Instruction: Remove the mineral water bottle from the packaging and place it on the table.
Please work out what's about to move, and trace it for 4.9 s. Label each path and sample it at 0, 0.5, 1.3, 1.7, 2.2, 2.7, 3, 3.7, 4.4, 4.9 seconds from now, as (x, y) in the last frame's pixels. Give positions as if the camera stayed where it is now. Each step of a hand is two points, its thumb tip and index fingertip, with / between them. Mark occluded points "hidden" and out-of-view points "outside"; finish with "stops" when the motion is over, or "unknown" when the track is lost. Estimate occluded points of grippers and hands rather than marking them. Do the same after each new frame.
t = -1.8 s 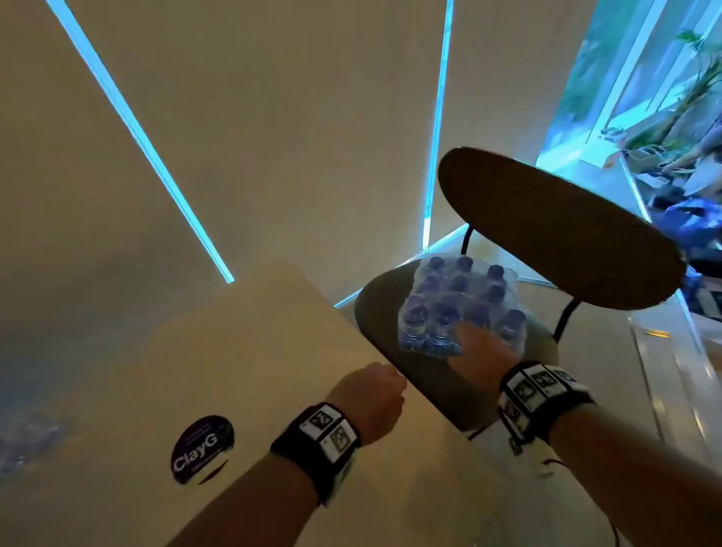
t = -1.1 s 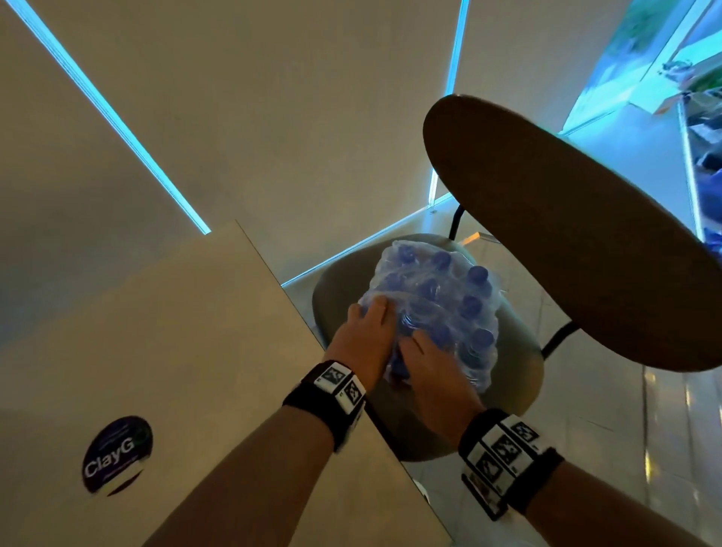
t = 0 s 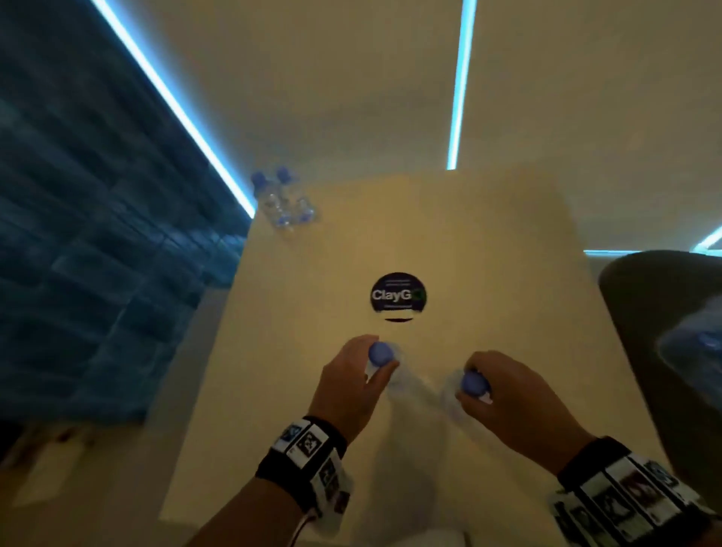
blue-capped water bottle: (386, 363) (280, 378) (262, 349) stops
blue-capped water bottle: (467, 390) (320, 365) (297, 352) stops
blue-capped water bottle: hidden hidden hidden hidden outside (484, 396) (290, 398) (241, 376) hidden hidden
blue-capped water bottle: hidden hidden hidden hidden outside (538, 416) (346, 397) (283, 381) stops
left hand: (394, 362)/(379, 341) (250, 380)/(244, 366) (457, 340)/(466, 334) outside outside (492, 407)/(482, 377) (296, 411)/(296, 382) (247, 393)/(238, 368) outside outside
right hand: (461, 398)/(472, 390) (286, 369)/(298, 354) (596, 406)/(621, 396) outside outside (529, 431)/(549, 420) (337, 414)/(351, 392) (302, 406)/(320, 384) outside outside

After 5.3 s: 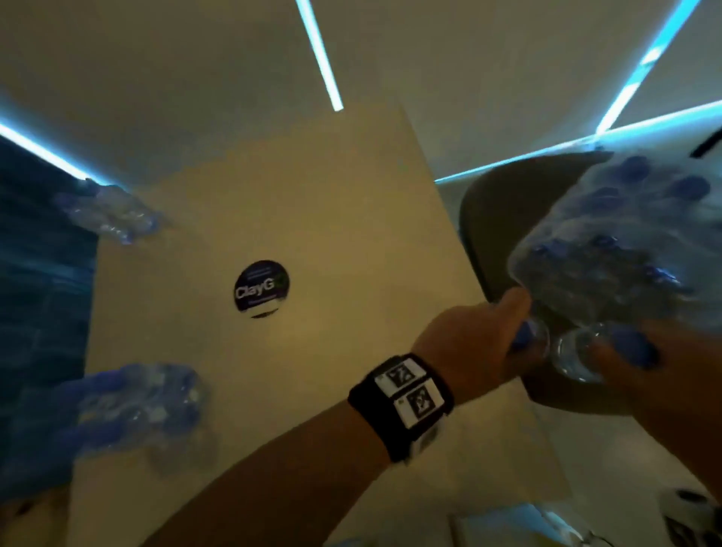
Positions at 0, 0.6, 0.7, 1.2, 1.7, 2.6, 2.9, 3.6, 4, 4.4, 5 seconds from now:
clear plastic bottle packaging: (620, 242) (620, 242) (620, 242) (620, 242) (620, 242) (620, 242) (620, 242) (620, 242) (620, 242) (620, 242) (620, 226)
blue-capped water bottle: (528, 337) (188, 405) (174, 407) (166, 411) hidden hidden hidden (153, 417) stops
blue-capped water bottle: (604, 351) (210, 364) (189, 361) (162, 370) hidden hidden hidden (162, 371) stops
blue-capped water bottle: hidden hidden hidden hidden hidden hidden (532, 304) (220, 387) (201, 395) (201, 401) (201, 401)
blue-capped water bottle: hidden hidden hidden hidden hidden hidden (599, 330) (207, 352) (197, 351) (202, 355) (202, 355)
blue-capped water bottle: hidden hidden hidden hidden hidden hidden hidden hidden hidden (586, 194) (656, 177)
blue-capped water bottle: hidden hidden hidden hidden hidden hidden hidden hidden hidden (636, 211) (678, 209)
left hand: (542, 348)/(517, 320) (181, 410)/(154, 414) (164, 412)/(140, 419) (152, 419)/(129, 409) (496, 362)/(492, 343) (612, 249)/(622, 213) (554, 311)/(521, 293) (202, 406)/(188, 400) (178, 406)/(179, 393) (338, 393)/(338, 382) (606, 239)/(600, 185)
right hand: (584, 347)/(614, 369) (181, 383)/(195, 375) (158, 376)/(178, 365) (127, 377)/(182, 362) (581, 299)/(607, 285) (684, 245)/(686, 242) (597, 316)/(631, 319) (187, 367)/(200, 347) (163, 374)/(196, 340) (444, 322)/(464, 310) (659, 212)/(712, 178)

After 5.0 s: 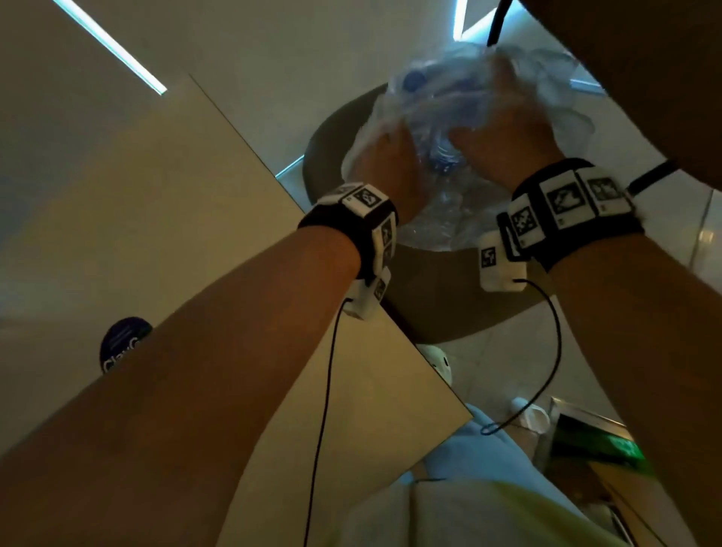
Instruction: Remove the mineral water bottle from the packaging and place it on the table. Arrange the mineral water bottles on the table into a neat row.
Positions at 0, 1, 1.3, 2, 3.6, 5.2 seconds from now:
clear plastic bottle packaging: (463, 141) (446, 198) (446, 198) (446, 198) hidden hidden
blue-capped water bottle: outside outside outside outside (16, 343) outside
blue-capped water bottle: (420, 99) (334, 352) (157, 519) (73, 531) (101, 501) (101, 501)
blue-capped water bottle: (463, 122) (386, 343) (227, 441) (99, 437) (160, 413) (160, 413)
left hand: (425, 172)/(401, 118) (379, 357)/(358, 323) (233, 482)/(215, 465) (147, 502)/(95, 481) outside outside
right hand: (457, 128)/(493, 74) (380, 350)/(377, 324) (244, 461)/(232, 428) (68, 467)/(84, 429) outside outside

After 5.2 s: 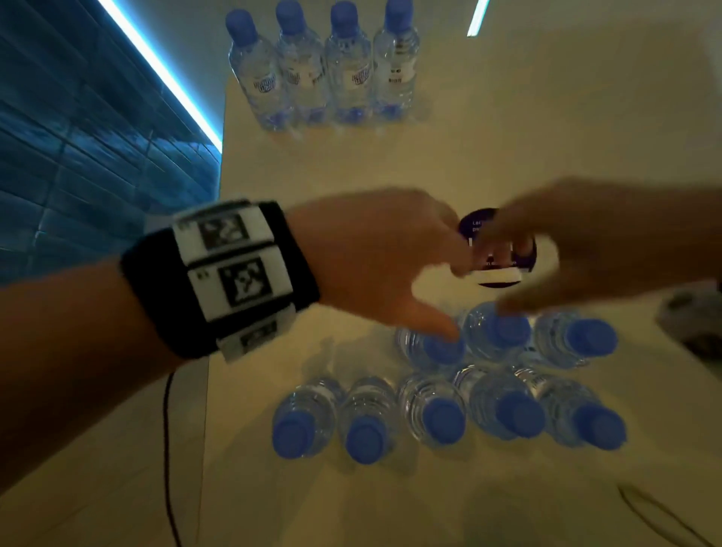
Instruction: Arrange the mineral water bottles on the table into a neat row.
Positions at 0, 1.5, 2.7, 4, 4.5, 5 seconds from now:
blue-capped water bottle: (433, 408) (433, 408) (433, 408) (433, 408) (458, 418) (492, 285)
blue-capped water bottle: (430, 344) (267, 115) (262, 111) stops
blue-capped water bottle: (503, 401) (503, 401) (503, 401) (503, 401) (501, 407) (602, 255)
blue-capped water bottle: (498, 330) (308, 103) stops
blue-capped water bottle: (580, 415) hidden (586, 354) (401, 99) (407, 89) (407, 89)
blue-capped water bottle: (571, 339) (571, 339) (540, 305) (361, 120) (355, 106) (355, 106)
left hand: (459, 330)/(465, 273) (257, 130)/(251, 59) (573, 303)/(556, 289) (374, 105)/(371, 68) (456, 491)/(469, 437) (507, 262)/(499, 270)
right hand: (551, 384)/(490, 307) (309, 72)/(316, 61) (614, 395)/(595, 368) (414, 99)/(410, 21) (556, 463)/(522, 436) (649, 238)/(611, 242)

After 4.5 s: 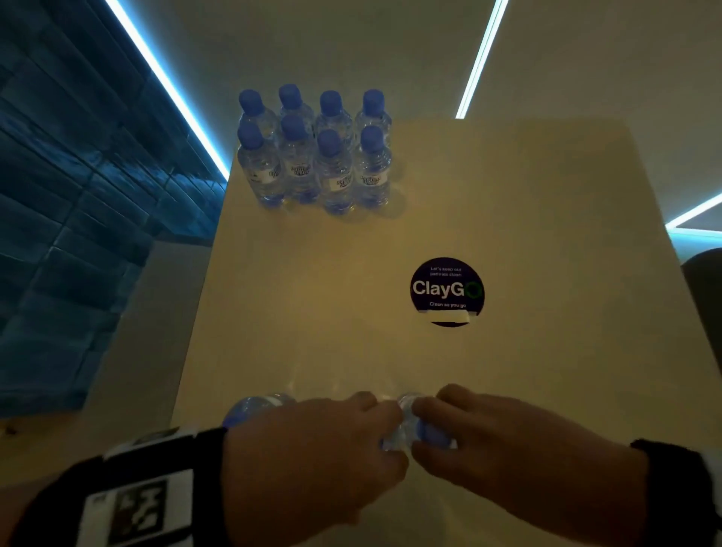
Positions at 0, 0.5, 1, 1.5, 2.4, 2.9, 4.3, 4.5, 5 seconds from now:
blue-capped water bottle: (254, 411) (254, 411) (254, 411) (254, 411) (254, 411) (254, 411) (422, 176) (421, 170) (418, 168)
blue-capped water bottle: (311, 423) (311, 423) (311, 423) (311, 423) (311, 423) (311, 423) (463, 174) (461, 168) (458, 163)
blue-capped water bottle: (389, 434) (415, 315) (428, 203) (438, 150) (419, 121) stops
blue-capped water bottle: (426, 426) (508, 299) (512, 201) (483, 147) (461, 119) stops
left hand: (369, 491)/(390, 447) (425, 296)/(417, 302) (453, 193)/(433, 165) (449, 136)/(435, 105) (430, 139)/(432, 94) (263, 457)/(277, 373) (445, 180)/(414, 165) (441, 176)/(410, 160) (355, 213)/(339, 217)
right hand: (463, 476)/(437, 450) (549, 288)/(519, 289) (509, 208)/(518, 177) (473, 151)/(486, 126) (470, 157)/(496, 124) (376, 454)/(334, 356) (453, 178)/(472, 150) (449, 172)/(473, 147) (451, 199)/(478, 194)

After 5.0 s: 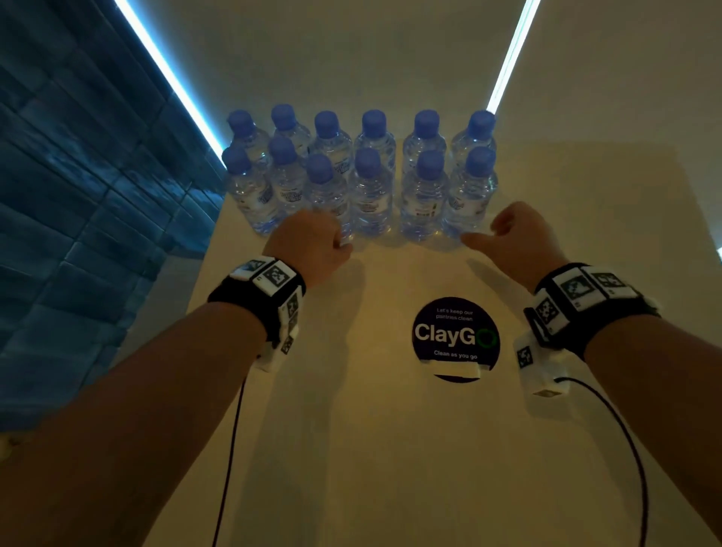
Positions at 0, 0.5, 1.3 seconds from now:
left hand: (350, 247)/(330, 251) (339, 220)/(325, 229) (273, 232)/(220, 189)
right hand: (460, 234)/(493, 228) (456, 216)/(506, 172) (441, 213)/(472, 156)

